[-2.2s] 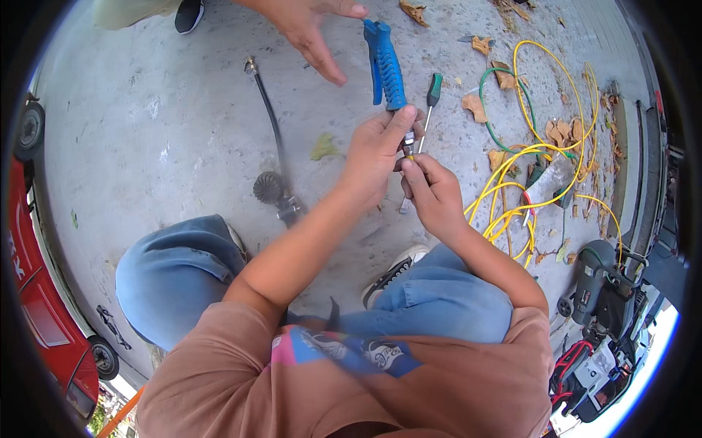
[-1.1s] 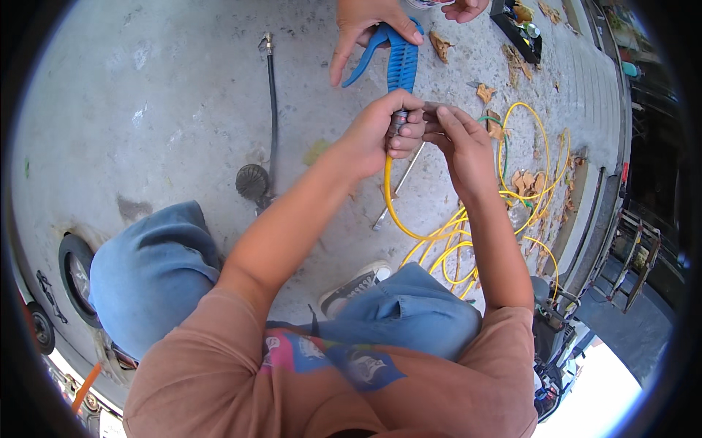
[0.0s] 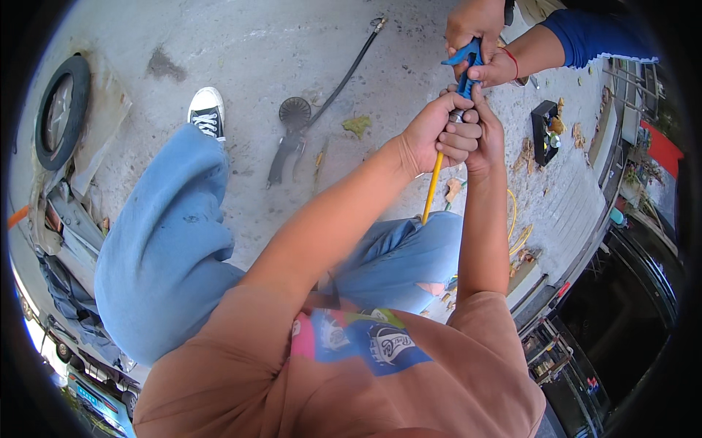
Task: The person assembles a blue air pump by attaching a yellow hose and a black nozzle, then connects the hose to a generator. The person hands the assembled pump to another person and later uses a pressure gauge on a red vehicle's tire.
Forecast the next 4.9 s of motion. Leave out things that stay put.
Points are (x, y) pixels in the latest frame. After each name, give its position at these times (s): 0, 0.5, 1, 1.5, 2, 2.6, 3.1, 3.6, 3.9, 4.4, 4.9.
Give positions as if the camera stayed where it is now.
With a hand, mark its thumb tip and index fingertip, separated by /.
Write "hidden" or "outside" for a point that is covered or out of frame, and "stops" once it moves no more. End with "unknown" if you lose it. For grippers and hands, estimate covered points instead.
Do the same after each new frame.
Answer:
blue air blow gun: (468, 68) (461, 40) (467, 46) (473, 47) (529, 19) (545, 3) (550, 8) (544, 14) outside (522, 28) (530, 77)
yellow air hose: (432, 188) (398, 150) (402, 163) (439, 172) (487, 167) (475, 136) (511, 112) (503, 119) (476, 248) (458, 252) (444, 255)
left hand: (473, 103)/(463, 117) (456, 68)/(448, 83) (468, 78)/(463, 84) (477, 82)/(462, 86) (541, 59)/(524, 67) (492, 42)/(495, 82) (568, 22)/(563, 25) (559, 27)/(549, 41) outside unknown
right hand: (480, 88)/(452, 91) (457, 51)/(442, 58) (466, 60)/(454, 66) (478, 67)/(456, 72) (533, 17)/(506, 31) (557, 9)/(537, 8) (567, 36)/(561, 46) (537, 28)/(538, 50) (484, 8)/(479, 16) (433, 395)/(426, 401) outside

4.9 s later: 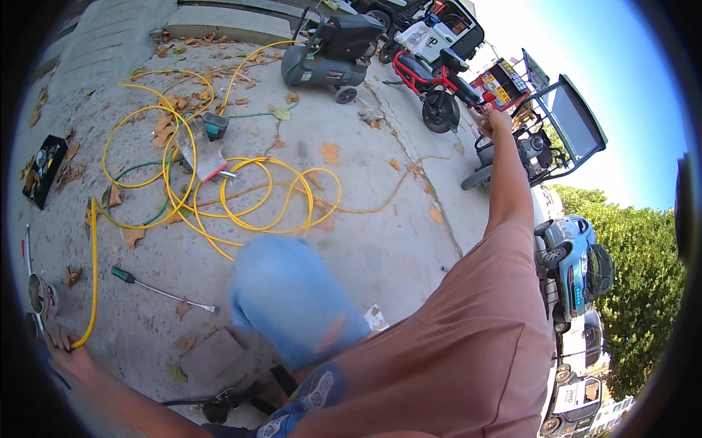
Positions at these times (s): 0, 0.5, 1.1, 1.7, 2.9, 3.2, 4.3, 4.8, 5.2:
blue air blow gun: hidden (115, 243) (87, 238) (70, 296) (84, 296) (88, 290) (87, 261) (141, 273) (139, 309)
yellow air hose: (181, 203) (240, 211) (201, 282) (176, 302) (175, 296) (180, 286) (196, 272) (200, 250) (184, 255)
left hand: (45, 326)/(50, 335) (116, 248)/(131, 248) (95, 252)/(103, 226) (76, 281)/(82, 273) (78, 282)/(81, 284) (83, 274)/(87, 280) (98, 262)/(104, 247) (120, 349)/(124, 353) (196, 394)/(203, 404)
right hand: (488, 111)/(483, 113) (490, 108)/(488, 110) (181, 195)/(178, 197) (94, 272)/(111, 307) (121, 303)/(132, 301) (121, 295)/(128, 296) (116, 254)/(128, 265) (164, 271)/(171, 287) (161, 308)/(176, 315)

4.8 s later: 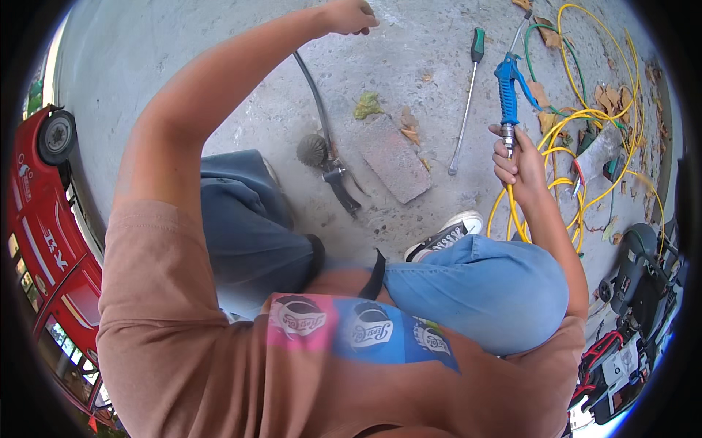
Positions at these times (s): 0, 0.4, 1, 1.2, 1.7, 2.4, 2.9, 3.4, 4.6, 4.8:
blue air blow gun: (508, 88) (460, 73) (490, 75) (537, 94) (517, 183) (496, 256) (473, 296) (467, 315) (484, 290) (481, 319)
yellow air hose: (543, 186) (541, 166) (557, 158) (591, 172) (585, 281) (554, 302) (541, 320) (544, 299) (543, 304) (526, 344)
black tire inflator with pressure gauge: (316, 151) (325, 153) (305, 60) (383, 74) (418, 95) stops
left hand: (385, 29)/(375, 32) (332, 123)/(317, 128) (314, 6)/(307, 21) (396, 19)/(391, 36) (526, 98)/(513, 116) (590, 231)/(568, 236) (528, 311)/(518, 317) (490, 345)/(488, 347) (491, 305)/(462, 303) (479, 317)/(444, 318)
right hand: (516, 126)/(493, 127) (470, 112)/(458, 129) (502, 111)/(482, 130) (543, 146)/(517, 162) (491, 274)/(507, 271) (423, 308)/(392, 288) (407, 332)/(358, 308) (382, 343)/(376, 331) (407, 316)/(377, 312) (395, 343)/(352, 343)

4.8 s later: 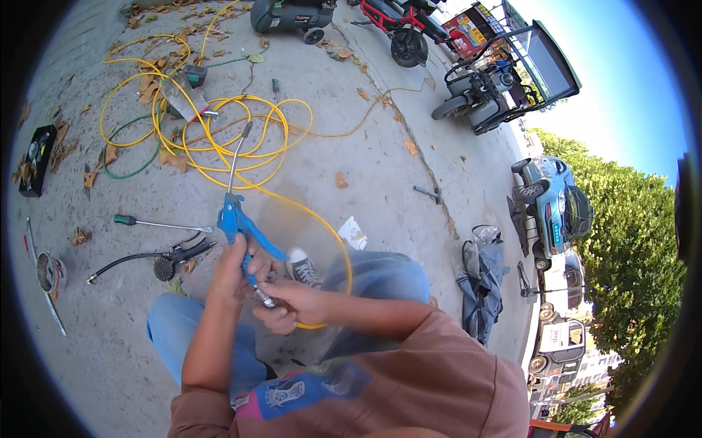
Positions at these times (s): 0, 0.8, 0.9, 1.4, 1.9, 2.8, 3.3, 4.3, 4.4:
blue air blow gun: (237, 228) (240, 228) (232, 224) (229, 226) (233, 214) (237, 211) (221, 216) (190, 210) (189, 211)
yellow air hose: (252, 181) (254, 198) (255, 196) (294, 218) (268, 231) (252, 181) (248, 186) (233, 191) (230, 193)
left hand: (236, 229)/(249, 248) (244, 226)/(252, 244) (242, 223)/(251, 241) (239, 221)/(247, 237) (250, 235)/(256, 237) (254, 233)/(266, 228) (234, 227)/(251, 226) (208, 221)/(221, 211) (205, 218)/(218, 209)
right hand: (262, 279)/(276, 305) (260, 274)/(269, 300) (257, 275)/(264, 296) (264, 286)/(261, 298) (266, 273)/(269, 284) (277, 247)/(271, 259) (276, 250)/(267, 266) (255, 242)/(250, 258) (252, 237)/(245, 258)

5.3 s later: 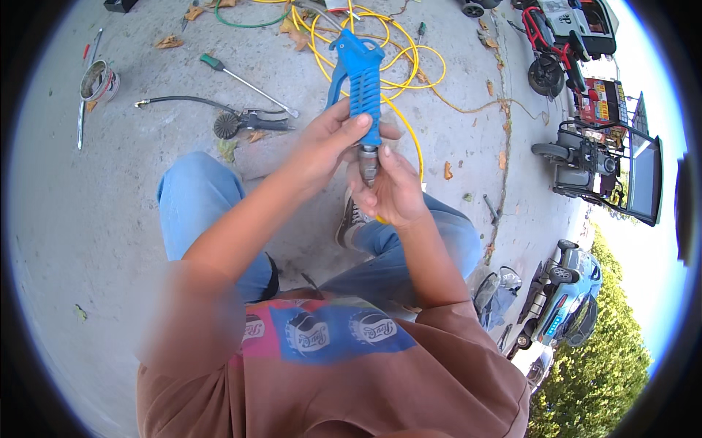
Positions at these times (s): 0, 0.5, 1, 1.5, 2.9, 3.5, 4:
blue air blow gun: (362, 79) (350, 95) (353, 102) (306, 200) (230, 148) (251, 173) (277, 222)
yellow air hose: (397, 93) (413, 84) (412, 84) (391, 97) (360, 48) (374, 56) (406, 75)
left hand: (365, 111)/(377, 110) (362, 119)/(365, 120) (349, 141)/(350, 136) (321, 213)/(328, 196) (276, 154)/(273, 149) (286, 175)/(283, 168) (315, 206)/(298, 204)
right hand: (380, 147)/(357, 155) (367, 144)/(356, 154) (366, 140)/(360, 157) (339, 217)/(349, 229) (279, 168)/(292, 166) (298, 182)/(307, 177) (318, 180)/(318, 176)

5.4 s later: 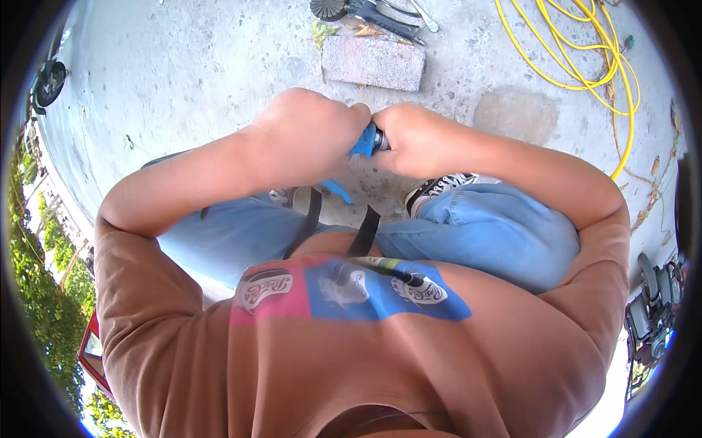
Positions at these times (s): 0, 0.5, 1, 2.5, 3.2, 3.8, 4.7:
blue air blow gun: (349, 155) (346, 159) (298, 190) (334, 148) (391, 90) (563, 129) hidden
yellow air hose: (598, 71) (584, 69) (563, 77) (561, 56) (613, 59) (621, 70) hidden
left hand: (346, 162)/(342, 146) (325, 156)/(326, 139) (354, 200)/(341, 191) (323, 146)/(325, 135) (388, 98)/(390, 79) (551, 121)/(571, 111) unknown
right hand: (376, 162)/(400, 159) (373, 175)/(379, 166) (372, 161)/(372, 144) (366, 170)/(375, 165) (420, 109)/(428, 105) (559, 157)/(562, 151) unknown

